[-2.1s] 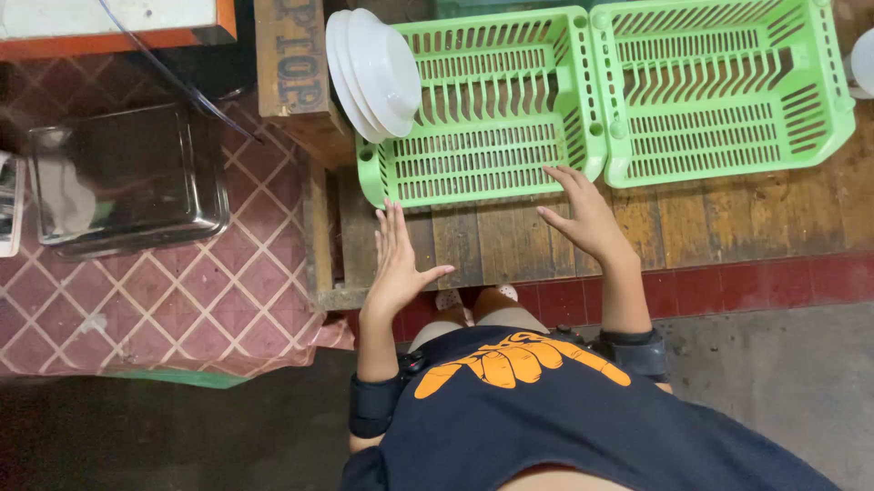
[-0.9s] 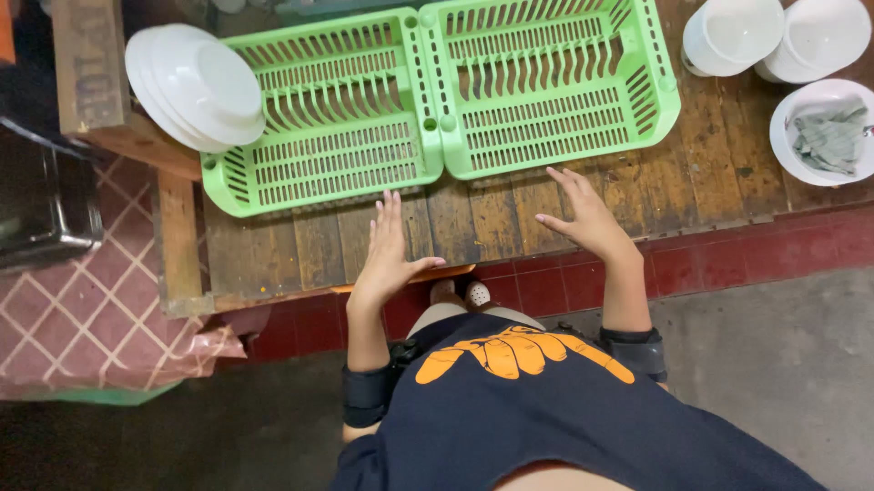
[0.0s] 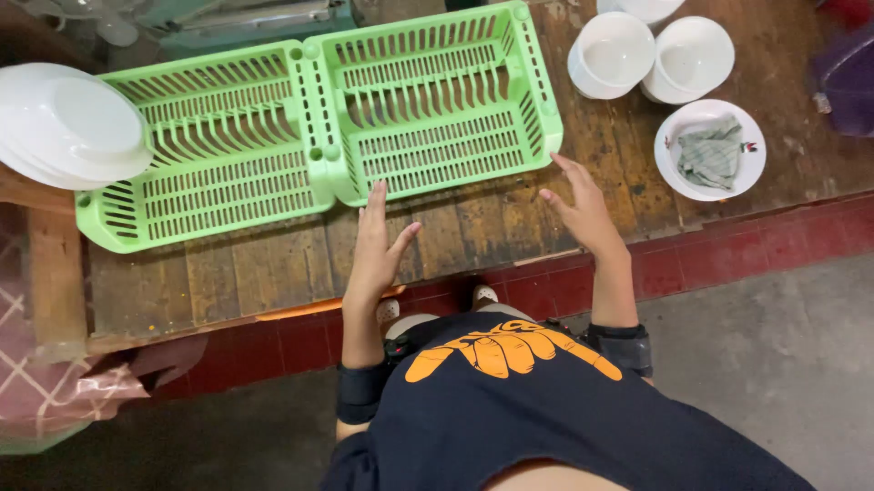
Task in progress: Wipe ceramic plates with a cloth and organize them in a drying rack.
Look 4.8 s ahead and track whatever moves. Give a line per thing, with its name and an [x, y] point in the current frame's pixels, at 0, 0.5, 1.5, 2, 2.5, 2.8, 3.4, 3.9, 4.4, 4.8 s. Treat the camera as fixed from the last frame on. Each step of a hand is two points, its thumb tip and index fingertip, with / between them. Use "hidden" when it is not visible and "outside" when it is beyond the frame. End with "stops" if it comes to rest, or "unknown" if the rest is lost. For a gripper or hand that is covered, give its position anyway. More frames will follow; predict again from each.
white ceramic plate with red flower motifs: [710, 150] [710, 150] [710, 150] [710, 150] [710, 150] [710, 150] [710, 150] [710, 150] [710, 150] [410, 181]
left hand: [417, 224]/[380, 181] [424, 227]/[396, 188] [440, 226]/[419, 191] [447, 219]/[425, 184] [447, 217]/[428, 180] [446, 214]/[425, 179] [433, 234]/[404, 203] [399, 220]/[381, 210] [402, 214]/[384, 204] [397, 212]/[380, 199]
right hand: [540, 196]/[555, 154] [556, 183]/[552, 154] [548, 195]/[546, 173] [546, 204]/[551, 171] [554, 201]/[558, 169] [556, 203]/[561, 171] [532, 196]/[530, 157] [492, 195]/[491, 160] [479, 193]/[489, 171] [480, 182]/[485, 169]

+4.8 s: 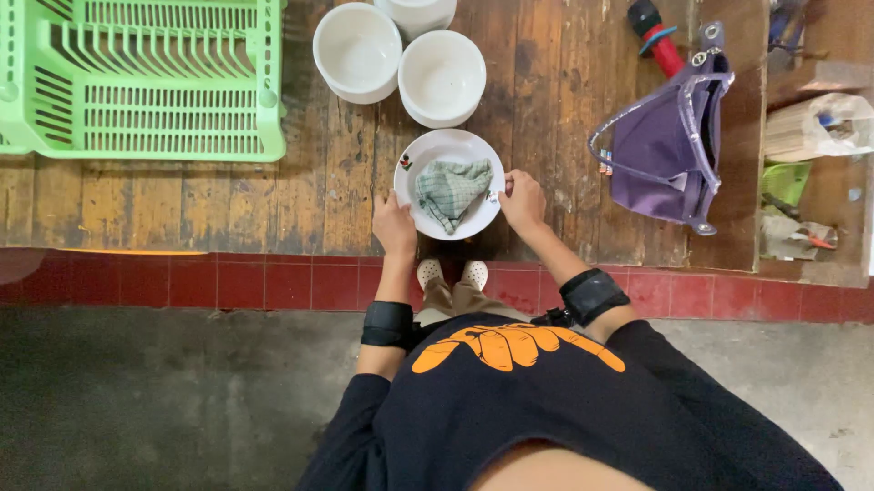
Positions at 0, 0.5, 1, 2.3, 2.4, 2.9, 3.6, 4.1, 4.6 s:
white ceramic plate with red flower motifs: [449, 184] [465, 244] [461, 295] [445, 296] [444, 299] [449, 364] [445, 382] [447, 384] [501, 340]
green checked cloth: [451, 191] [451, 191] [451, 191] [450, 200] [448, 198] [450, 202] [487, 149] [499, 203] [492, 151]
left hand: [407, 206]/[393, 189] [409, 207]/[401, 195] [401, 208]/[395, 204] [402, 195]/[401, 195] [399, 192]/[397, 190] [387, 181]/[403, 160] [406, 187]/[411, 166] [404, 185]/[417, 170] [440, 184]/[453, 162]
right hand: [498, 194]/[506, 182] [493, 202]/[512, 186] [500, 199]/[508, 190] [496, 192]/[503, 181] [497, 189]/[503, 179] [449, 219]/[461, 180] [461, 185]/[465, 163] [486, 244]/[483, 220] [472, 185]/[485, 166]

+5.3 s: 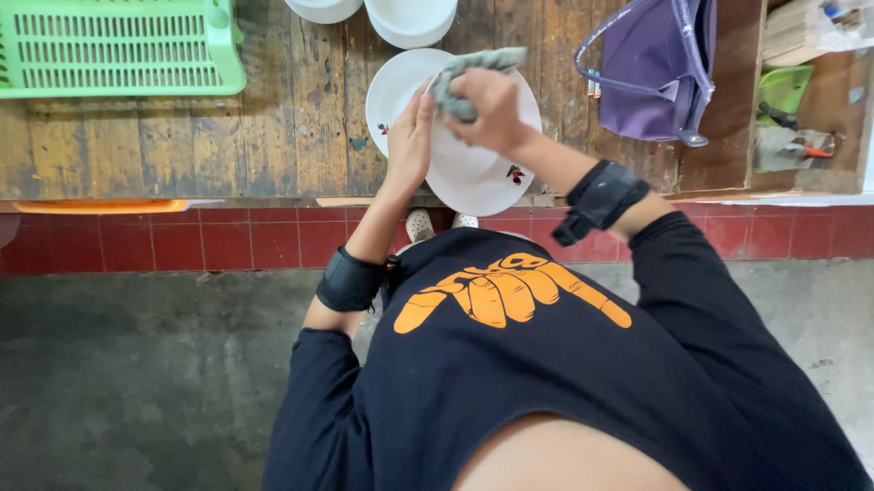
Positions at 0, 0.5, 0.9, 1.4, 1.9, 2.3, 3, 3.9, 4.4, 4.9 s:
white ceramic plate with red flower motifs: [481, 139] [479, 144] [471, 134] [469, 143] [462, 142] [452, 136] [433, 96] [443, 106] [452, 113] [467, 115]
green checked cloth: [467, 80] [474, 75] [484, 80] [465, 80] [466, 73] [483, 72] [452, 166] [461, 158] [437, 166] [442, 97]
left hand: [422, 96]/[430, 78] [426, 97]/[440, 80] [415, 94]/[430, 72] [409, 99]/[423, 79] [407, 96]/[420, 80] [402, 92]/[415, 75] [377, 74]/[383, 45] [367, 75]/[384, 63] [375, 74]/[393, 70] [396, 77]/[405, 79]
right hand: [444, 115]/[453, 92] [452, 108]/[466, 89] [468, 110]/[479, 94] [450, 112]/[460, 93] [450, 109]/[461, 91] [466, 111]/[475, 90] [440, 170]/[438, 144] [451, 184]/[443, 158] [424, 183]/[414, 159] [425, 128]/[425, 101]

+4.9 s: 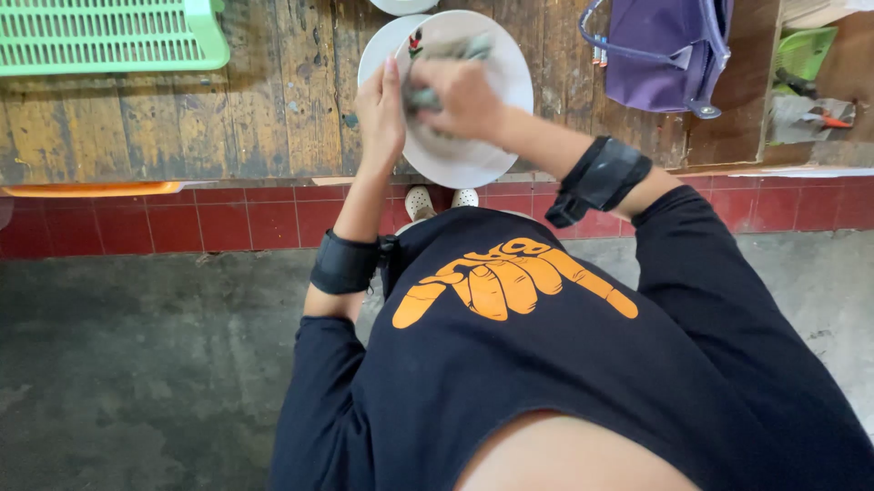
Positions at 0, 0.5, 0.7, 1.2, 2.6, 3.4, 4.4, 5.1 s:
white ceramic plate with red flower motifs: [463, 100] [461, 93] [468, 84] [469, 80] [474, 82] [488, 89] [444, 84] [478, 98]
green checked cloth: [437, 80] [423, 94] [428, 65] [437, 62] [494, 31] [436, 95] [497, 82] [444, 41]
left hand: [388, 60]/[398, 62] [382, 56]/[398, 59] [391, 58]/[402, 46] [400, 60]/[402, 42] [406, 48]/[417, 40] [404, 52]/[425, 65] [393, 54]/[392, 44] [408, 54]/[413, 50]
right hand: [420, 114]/[419, 85] [405, 97]/[412, 70] [413, 63]/[421, 37] [423, 47]/[435, 27] [459, 61]/[467, 30] [422, 106]/[432, 83] [477, 116]/[469, 82] [430, 81]/[435, 50]

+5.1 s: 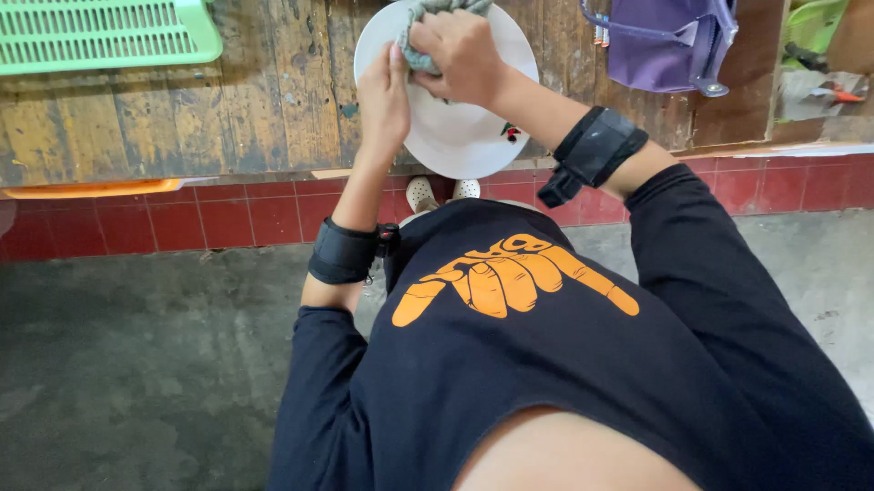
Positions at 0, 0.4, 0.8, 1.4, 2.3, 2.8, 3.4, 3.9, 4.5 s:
white ceramic plate with red flower motifs: [468, 90] [419, 63] [435, 66] [441, 82] [425, 78] [421, 87] [446, 85] [436, 101] [452, 97]
green checked cloth: [432, 33] [457, 135] [492, 91] [489, 80] [416, 97] [445, 101] [402, 99] [460, 88] [484, 123]
left hand: [395, 47]/[401, 43] [348, 27]/[354, 9] [372, 31]/[379, 19] [373, 41]/[386, 54] [334, 61]/[354, 56] [454, 141]/[435, 82] [417, 114]/[416, 73] [470, 84]/[451, 53] [493, 129]/[495, 94]
right hand: [419, 74]/[423, 42] [436, 142]/[434, 113] [463, 91]/[469, 53] [466, 121]/[457, 86] [475, 56]/outside [461, 71]/[456, 16] [499, 35]/[476, 3] [489, 51]/[466, 23] [508, 24]/[475, 14]

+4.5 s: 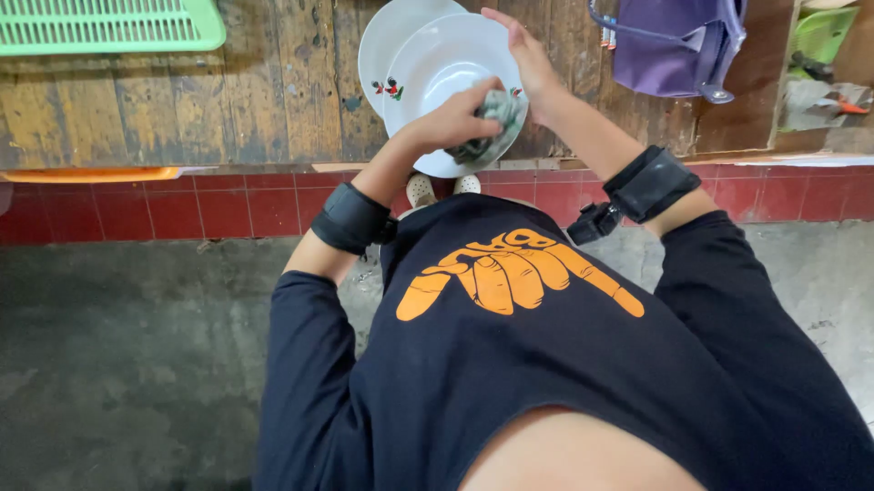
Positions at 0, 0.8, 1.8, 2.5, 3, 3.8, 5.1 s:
white ceramic plate with red flower motifs: [456, 95] [442, 104] [450, 85] [459, 82] [451, 80] [447, 87] [450, 77]
green checked cloth: [488, 123] [475, 71] [481, 93] [494, 107] [438, 35] [454, 26] [494, 71]
left hand: [497, 129]/[500, 94] [482, 84]/[469, 40] [491, 92]/[489, 56] [504, 112]/[515, 82] [462, 67]/[435, 16] [465, 62]/[470, 3] [506, 62]/[497, 30]
right hand: [516, 24]/[484, 13] [506, 36]/[474, 30] [505, 22]/[490, 8] [517, 12]/[495, 7] [502, 20]/[485, 5] [512, 29]/[490, 12] [536, 8]/[500, 3]

